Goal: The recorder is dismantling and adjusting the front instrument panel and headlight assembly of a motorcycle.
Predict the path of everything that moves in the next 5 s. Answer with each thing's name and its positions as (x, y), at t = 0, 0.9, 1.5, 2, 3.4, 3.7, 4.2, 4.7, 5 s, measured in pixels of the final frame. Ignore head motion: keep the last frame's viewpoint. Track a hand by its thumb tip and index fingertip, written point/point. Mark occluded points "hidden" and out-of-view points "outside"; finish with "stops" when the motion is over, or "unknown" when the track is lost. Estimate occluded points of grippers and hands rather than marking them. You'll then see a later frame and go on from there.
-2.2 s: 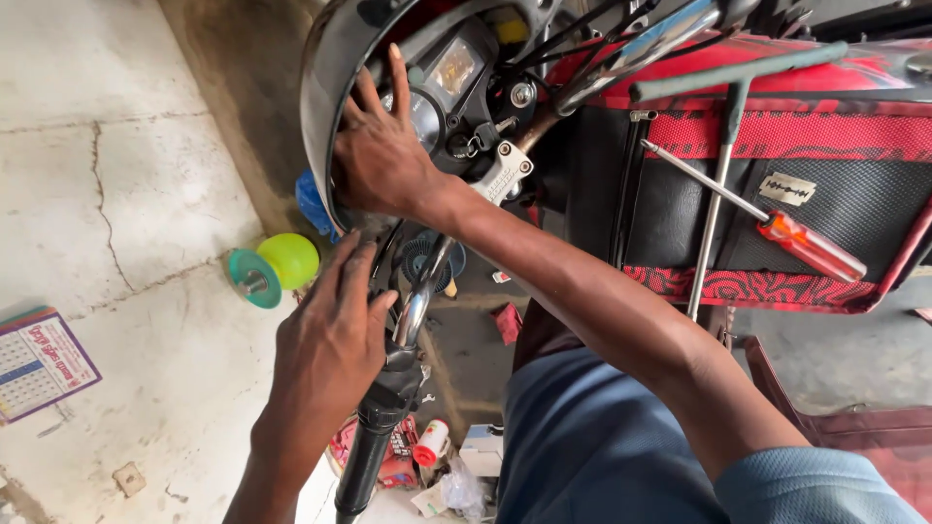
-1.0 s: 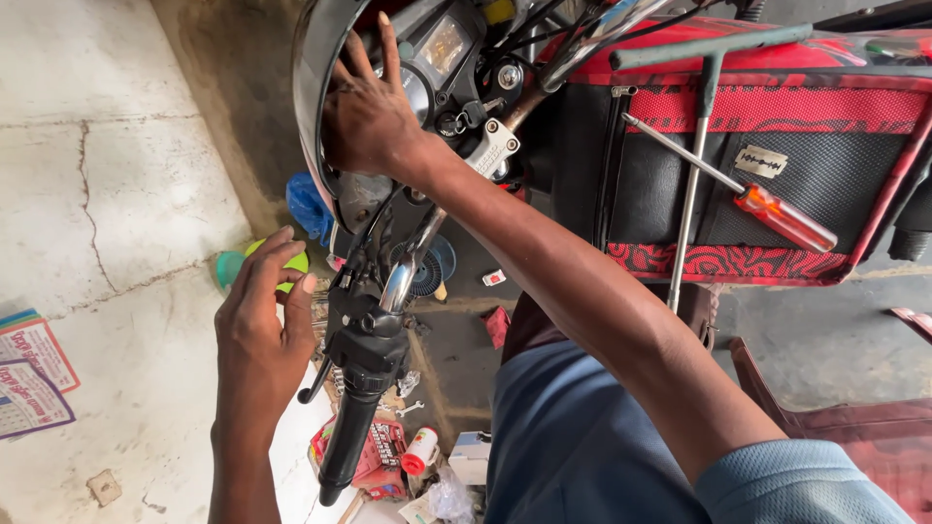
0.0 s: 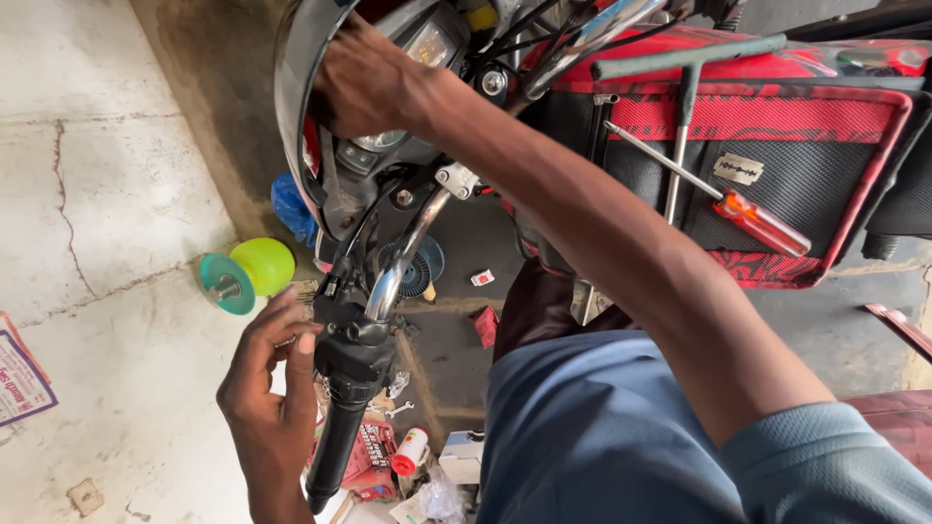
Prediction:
motorcycle instrument panel with visor: (408, 80) (408, 73) (404, 77) (400, 74) (410, 74) (412, 76) (404, 83) (397, 74) (382, 78)
left hand: (308, 335)/(300, 310) (321, 328)/(314, 302) (343, 304)/(338, 277) (352, 296)/(350, 271) (382, 322)/(372, 289) (382, 316)/(373, 285) (418, 237)/(400, 197) (421, 97)/(302, 47) (404, 118)/(291, 60)
right hand: (336, 112)/(326, 87) (305, 130)/(283, 103) (316, 116)/(306, 101) (307, 98)/(311, 100) (314, 119)/(304, 113) (313, 126)/(301, 111) (369, 90)/(363, 75) (583, 344)/(560, 317) (639, 339)/(607, 310)

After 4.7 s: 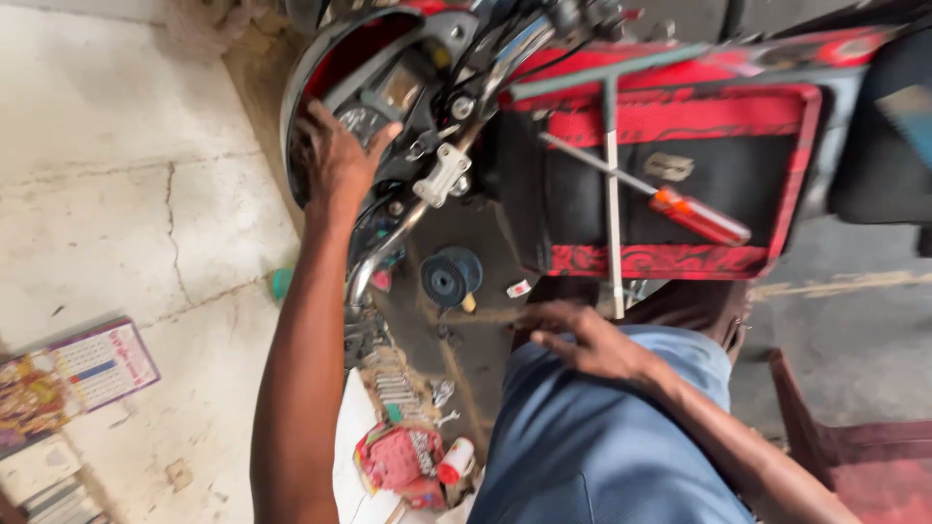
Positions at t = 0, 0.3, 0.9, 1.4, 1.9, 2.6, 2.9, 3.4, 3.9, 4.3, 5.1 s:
motorcycle instrument panel with visor: (379, 111) (375, 114) (377, 119) (373, 122) (360, 111) (363, 96) (355, 107) (351, 107) (348, 111) (348, 110) (365, 94)
left hand: (397, 127)/(304, 98) (394, 146)/(302, 109) (400, 153)/(306, 108) (394, 159)/(296, 104) (372, 149)/(274, 94) (365, 139)/(274, 82) (363, 136)/(260, 93) (361, 138)/(253, 103) (357, 147)/(248, 117) (358, 132)/(253, 109) (368, 136)/(268, 102)
right hand: (537, 334)/(521, 311) (576, 325)/(552, 301) (597, 309)/(575, 282) (606, 311)/(583, 280) (622, 336)/(601, 302) (610, 320)/(596, 305) (614, 321)/(596, 306) (618, 315)/(600, 299) (622, 314)/(604, 297) (627, 313)/(610, 295) (637, 311)/(619, 293)

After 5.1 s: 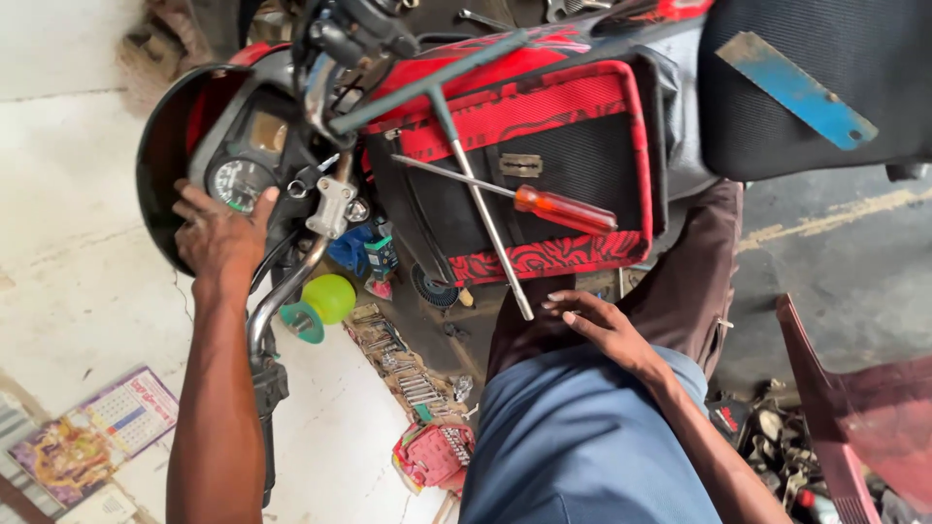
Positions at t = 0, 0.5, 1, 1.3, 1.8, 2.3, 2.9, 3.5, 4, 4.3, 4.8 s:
motorcycle instrument panel with visor: (253, 157) (255, 152) (262, 183) (262, 172) (277, 164) (273, 170) (281, 174) (294, 168) (308, 156) (308, 159) (302, 170)
left hand: (272, 193)/(168, 185) (299, 217)/(191, 197) (363, 267)/(283, 241) (328, 218)/(213, 184) (337, 217)/(215, 176) (346, 238)/(227, 193) (350, 230)/(243, 184) (342, 202)/(254, 170) (343, 206)/(268, 158) (339, 208)/(270, 167) (339, 223)/(264, 180)
right hand: (566, 318)/(552, 300) (564, 314)/(550, 298) (567, 299)/(557, 289) (551, 297)/(542, 285) (556, 292)/(547, 278) (559, 286)/(549, 277) (566, 268)/(558, 266) (577, 263)/(566, 260) (574, 268)/(574, 264) (579, 262)/(572, 259) (592, 257)/(583, 257)

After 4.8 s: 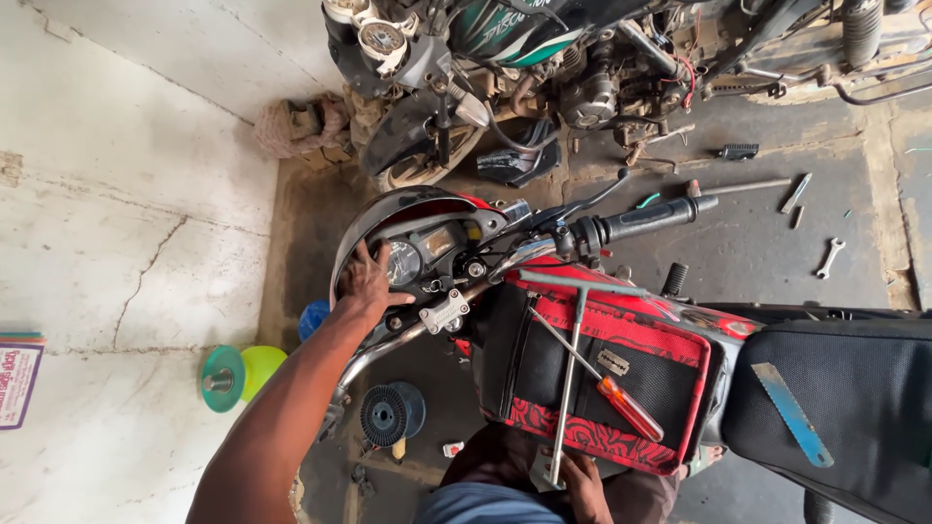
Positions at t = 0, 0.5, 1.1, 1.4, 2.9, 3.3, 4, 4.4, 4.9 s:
left hand: (412, 303)/(385, 240) (414, 306)/(387, 240) (417, 331)/(391, 253) (423, 335)/(391, 258) (376, 303)/(388, 247) (399, 291)/(386, 238) (412, 301)/(388, 238) (416, 298)/(389, 234) (419, 318)/(399, 245)
right hand: (565, 454)/(554, 449) (572, 457)/(565, 453) (582, 458)/(571, 448) (596, 446)/(590, 431) (688, 494)/(675, 476) (649, 473)/(638, 460) (640, 480)/(630, 468) (651, 492)/(641, 481) (664, 472)/(654, 458)

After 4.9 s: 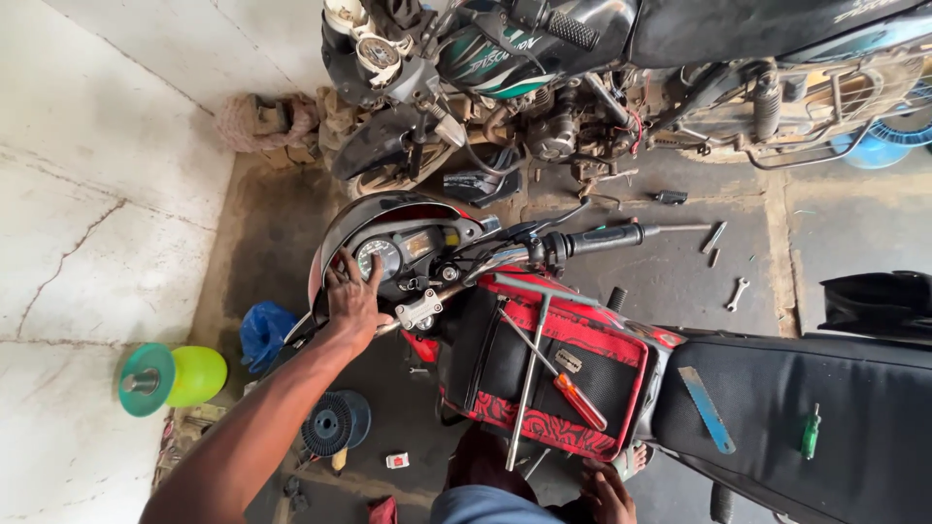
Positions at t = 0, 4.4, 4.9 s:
left hand: (390, 322)/(375, 250) (370, 228)/(357, 209) (376, 223)/(360, 230)

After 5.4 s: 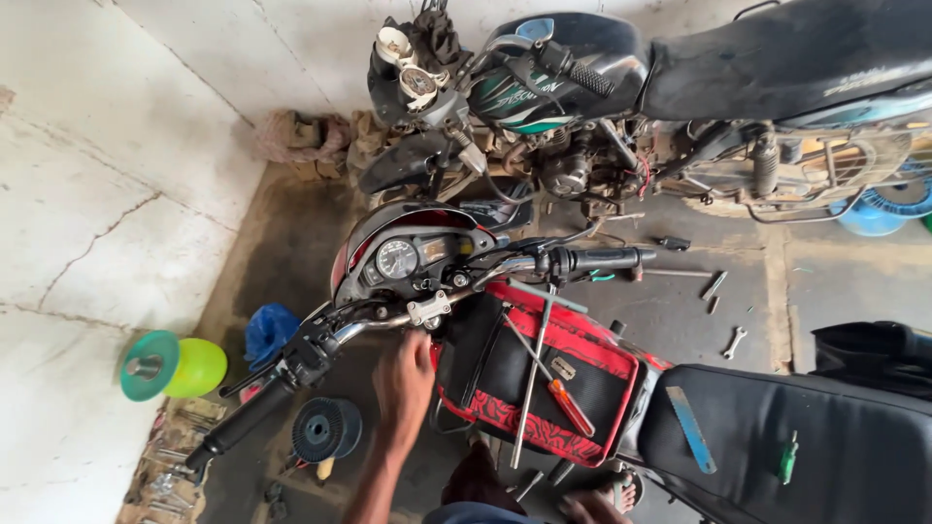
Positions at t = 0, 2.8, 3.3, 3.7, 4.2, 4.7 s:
right hand: (571, 502)/(570, 494) (387, 276)/(373, 258) (376, 286)/(370, 255) (379, 300)/(372, 268) (366, 283)/(364, 256) (360, 289)/(360, 251)

